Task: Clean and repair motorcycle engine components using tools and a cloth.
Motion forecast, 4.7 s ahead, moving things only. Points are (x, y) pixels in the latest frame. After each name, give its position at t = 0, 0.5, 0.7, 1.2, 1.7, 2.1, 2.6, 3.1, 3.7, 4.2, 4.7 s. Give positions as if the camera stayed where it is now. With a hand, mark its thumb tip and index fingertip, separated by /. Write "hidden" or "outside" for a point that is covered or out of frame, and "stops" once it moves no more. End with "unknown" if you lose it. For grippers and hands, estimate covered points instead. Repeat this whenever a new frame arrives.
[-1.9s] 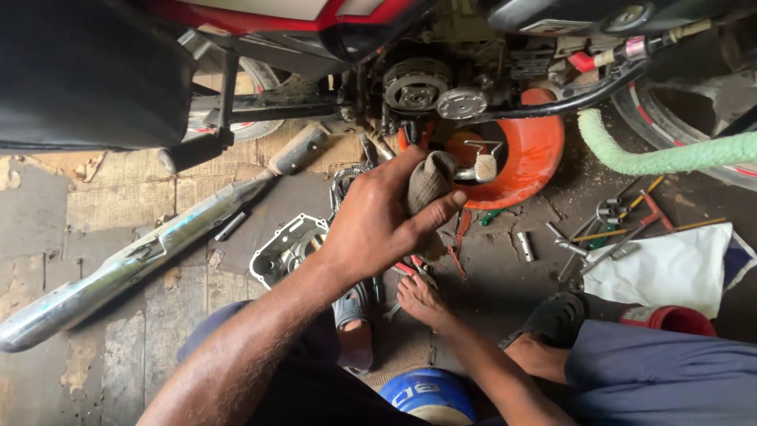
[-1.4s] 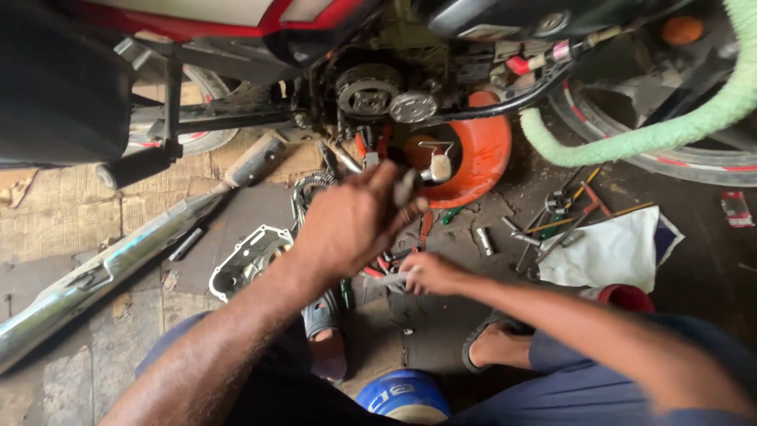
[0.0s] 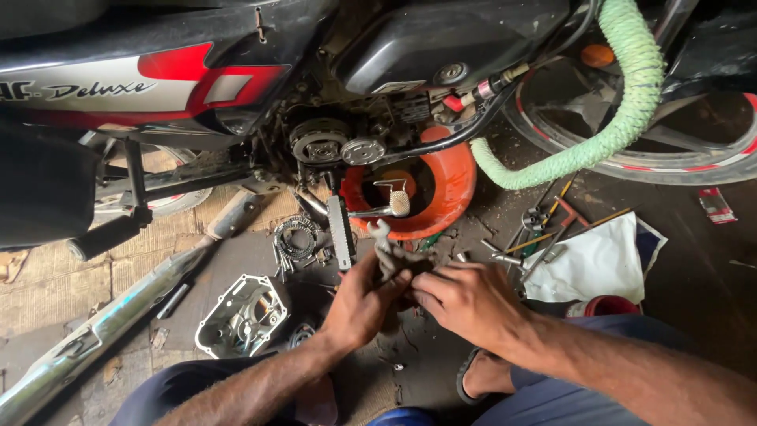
grey-brown cleaning rag: (388, 254) (404, 273) (370, 248) (368, 243) (390, 252) (377, 249) (362, 220) (244, 175) (379, 208) (353, 215) (320, 160)
open-ended steel spanner: (414, 267) (394, 302) (388, 313) (511, 292) (567, 283) stops
red-handled pliers: (358, 306) (358, 306) (358, 306) (358, 306) (365, 298) (371, 292) (378, 283) (424, 235) (430, 252) (435, 227) (435, 225)
left hand: (406, 270)/(406, 261) (389, 297)/(393, 259) (377, 250)/(374, 220) (374, 246)/(363, 231) (392, 254)/(381, 231) (384, 263)/(373, 232) (367, 232)/(356, 209) (181, 137)/(198, 129) (342, 190)/(369, 183) (418, 284)/(430, 231) (325, 194)/(327, 152)
right hand: (420, 290)/(415, 276) (424, 286)/(402, 261) (400, 329)/(392, 328) (522, 292)/(531, 299) (403, 305)/(404, 301) (370, 297)/(368, 275) (388, 283)/(397, 286) (451, 265)/(446, 252) (436, 272)/(436, 268) (450, 258)/(438, 269) (451, 252)/(432, 261)

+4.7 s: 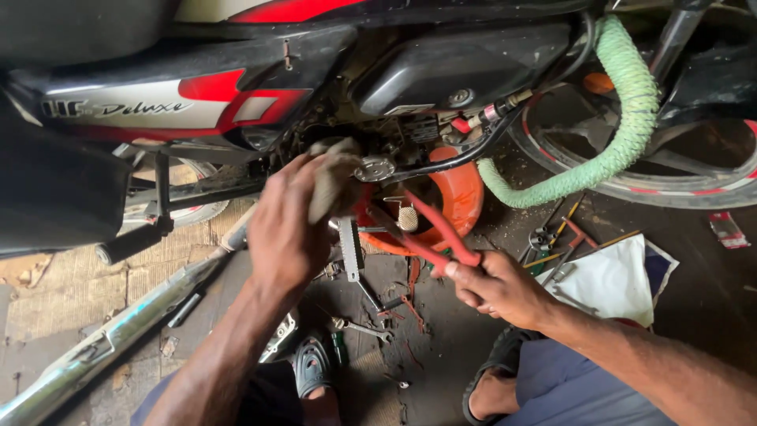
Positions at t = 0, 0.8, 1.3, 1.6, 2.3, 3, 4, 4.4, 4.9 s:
grey-brown cleaning rag: (331, 180) (377, 225) (409, 250) (365, 219) (426, 275) (431, 309) (403, 282) (362, 233) (438, 282)
red-handled pliers: (440, 243) (443, 274) (449, 293) (498, 264) (416, 235) (386, 292) (271, 341) (399, 297) (380, 375)
left hand: (335, 212)/(338, 173) (385, 231)/(372, 217) (390, 259)/(395, 246) (339, 221)/(355, 186) (430, 322)/(456, 291) (449, 340)/(418, 335) (401, 266)/(389, 236) (341, 220)/(365, 240) (443, 315)/(444, 262)
right hand: (456, 267)/(438, 276) (437, 295)/(442, 281) (443, 304)/(450, 311) (470, 242)/(442, 277) (466, 243)/(443, 284) (427, 343)/(423, 275) (432, 290)/(408, 294) (443, 292)/(420, 283) (429, 341)/(410, 329)

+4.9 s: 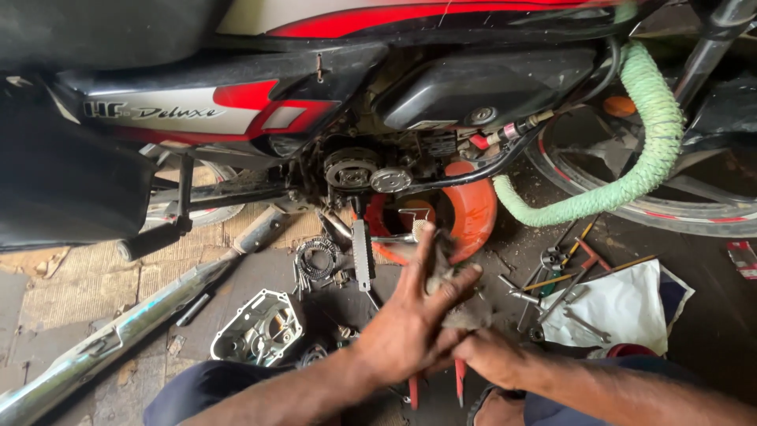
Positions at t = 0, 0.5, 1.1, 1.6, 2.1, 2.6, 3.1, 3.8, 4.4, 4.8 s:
grey-brown cleaning rag: (455, 290) (445, 279) (345, 210) (370, 235) (388, 256) (391, 256) (388, 259) (398, 264) (396, 270) (394, 274)
red-handled pliers: (438, 361) (436, 365) (438, 344) (499, 320) (511, 311) (524, 318) (537, 332) (586, 304) (593, 279) (593, 279)
left hand: (458, 323)/(462, 271) (447, 293)/(435, 261) (355, 205)/(340, 203) (381, 238)/(372, 219) (392, 270)/(399, 238) (392, 271)/(394, 240) (391, 273)/(397, 232) (398, 281)/(406, 247) (395, 274)/(398, 258) (382, 278)/(393, 253)
right hand: (439, 350)/(420, 337) (442, 367)/(406, 355) (450, 370)/(412, 350) (459, 311)/(462, 330) (462, 315)/(456, 310) (490, 295)/(483, 302) (503, 304)/(502, 314) (594, 269)/(609, 278) (486, 322)/(484, 306) (400, 334)/(397, 331)

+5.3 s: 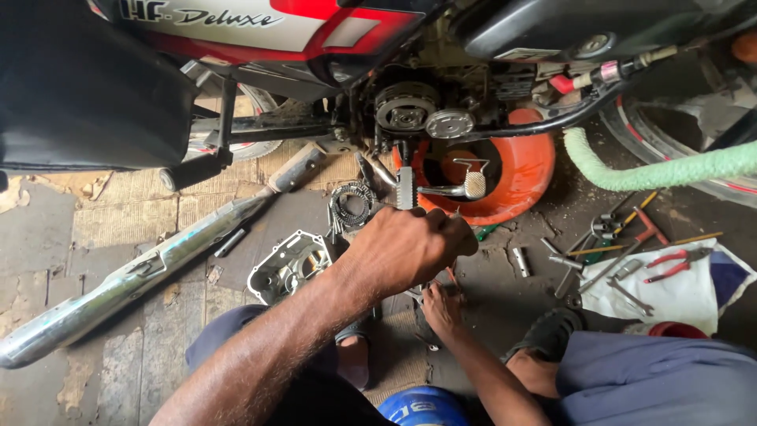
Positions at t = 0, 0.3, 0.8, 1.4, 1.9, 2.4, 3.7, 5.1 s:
grey-brown cleaning rag: (461, 240) (459, 242) (457, 245) (456, 245) (454, 244) (491, 241) (488, 234) (459, 210)
steel combination spanner: (413, 296) (413, 296) (413, 296) (411, 296) (404, 306) hidden (586, 186) (726, 306)
left hand: (442, 247)/(450, 229) (454, 250)/(456, 232) (440, 252)/(452, 235) (438, 253)/(455, 233) (450, 251)/(456, 236) (491, 252)/(481, 216) (498, 224)/(501, 230) (421, 159)/(463, 183)
right hand: (424, 302)/(426, 288) (423, 294)/(421, 275) (418, 293)/(409, 277) (418, 301)/(418, 292) (420, 307)/(420, 304) (459, 266)/(456, 265) (518, 265)/(531, 231) (549, 272)/(517, 266)

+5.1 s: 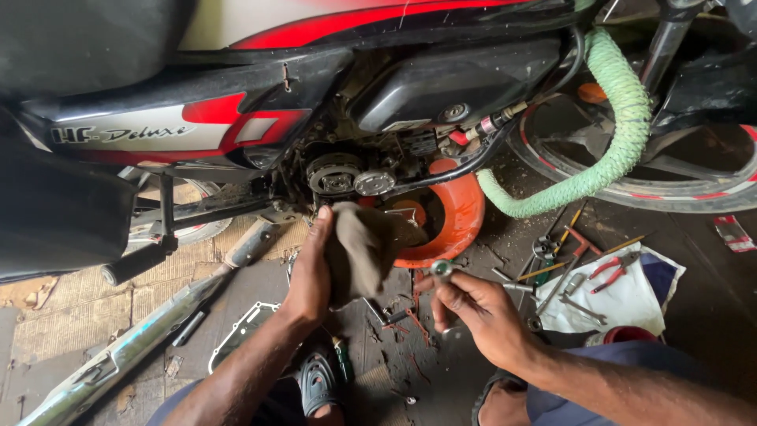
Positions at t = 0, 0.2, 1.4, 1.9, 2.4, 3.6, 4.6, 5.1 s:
grey-brown cleaning rag: (361, 248) (404, 288) (409, 284) (412, 299) (414, 274) (356, 224) (403, 241) (409, 242)
steel combination spanner: (447, 290) (434, 280) (462, 344) (529, 294) hidden hidden hidden hidden
green-handled screwdriver: (343, 360) (343, 360) (343, 360) hidden hidden (353, 308) (434, 254) (414, 266)
left hand: (317, 211)/(362, 224) (393, 258)/(404, 267) (403, 275)/(402, 262) (411, 300)/(418, 280) (414, 273)/(405, 254) (362, 224)/(356, 211) (388, 232)/(399, 220) (404, 247)/(399, 227)
right hand: (445, 289)/(422, 290) (439, 288)/(433, 300) (451, 337)/(450, 328) (501, 303)/(511, 300) (396, 357)/(394, 351) (349, 312)/(342, 308) (409, 274)/(416, 248) (422, 271)/(399, 256)

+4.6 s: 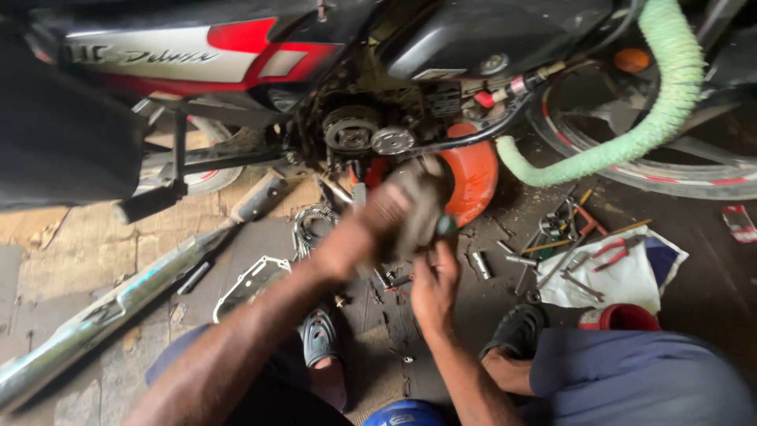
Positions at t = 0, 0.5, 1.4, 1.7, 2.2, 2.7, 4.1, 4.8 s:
grey-brown cleaning rag: (414, 211) (420, 213) (415, 213) (417, 229) (432, 239) (398, 204) (408, 230) (371, 178)
green-handled screwdriver: (445, 226) (426, 235) (540, 240) (561, 241) (561, 241) (561, 241) (561, 241) hidden
short green-handled screwdriver: (448, 242) (448, 242) (448, 242) (448, 242) (452, 232) (384, 276) (413, 268) (625, 191)
left hand: (400, 200)/(411, 190) (415, 217)/(411, 197) (377, 235)/(424, 208) (378, 248)/(424, 220) (402, 257)/(440, 225) (396, 200)/(383, 197) (401, 200)/(405, 183) (371, 177)/(363, 155)
right hand: (416, 246)/(424, 221) (429, 244)/(407, 227) (542, 255)/(542, 261) (499, 255)/(518, 253) (438, 254)/(453, 227) (356, 315)/(369, 269) (369, 291)/(462, 210) (463, 236)/(494, 206)

